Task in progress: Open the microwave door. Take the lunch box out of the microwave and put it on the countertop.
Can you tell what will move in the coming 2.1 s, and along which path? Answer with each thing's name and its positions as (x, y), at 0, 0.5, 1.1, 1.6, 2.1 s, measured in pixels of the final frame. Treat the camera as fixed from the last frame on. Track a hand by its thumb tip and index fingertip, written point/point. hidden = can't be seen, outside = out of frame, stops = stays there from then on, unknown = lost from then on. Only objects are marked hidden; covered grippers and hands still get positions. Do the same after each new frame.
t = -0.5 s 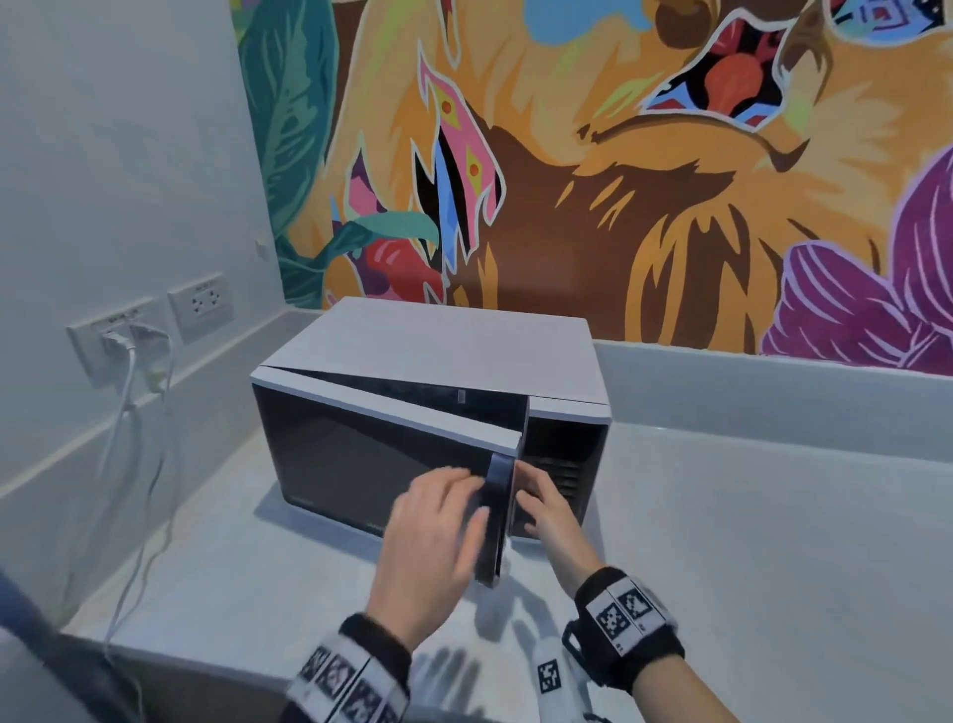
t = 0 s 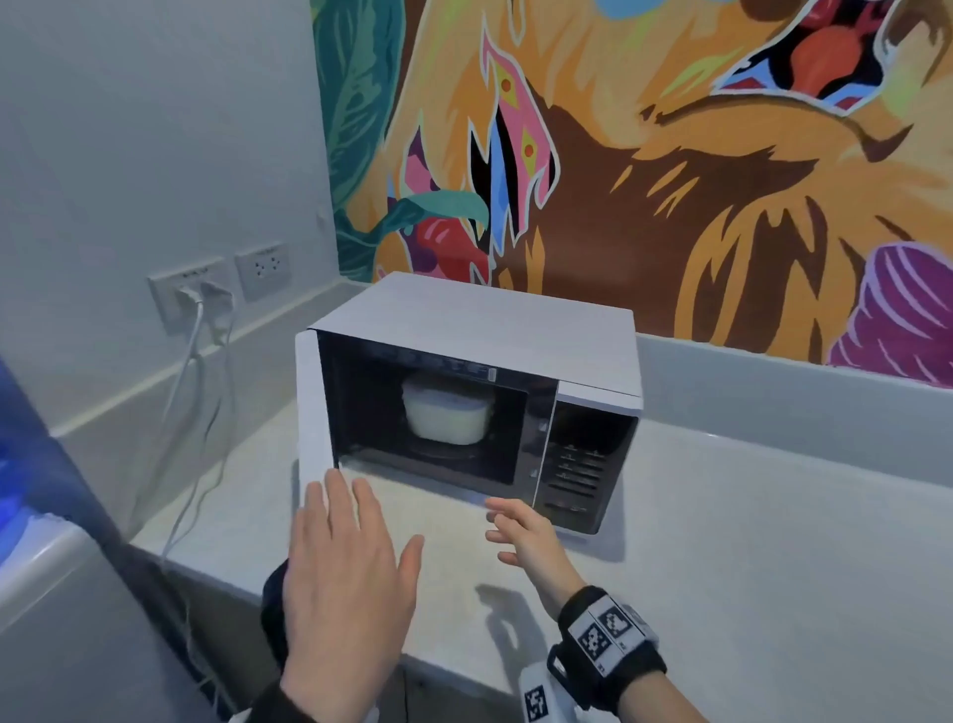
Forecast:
black and white microwave door: (310, 470) (184, 490) (305, 406) (305, 406) hidden
translucent white lunch box: (447, 408) (447, 408) (445, 416) (456, 442) (742, 640)
left hand: (410, 553)/(349, 517) (333, 496)/(293, 449) (418, 397)/(410, 407) (450, 436)/(403, 409) (700, 644)/(671, 583)
right hand: (498, 517)/(479, 505) (466, 465)/(458, 453) (485, 421)/(487, 426) (494, 448)/(500, 451) (800, 668)/(791, 644)

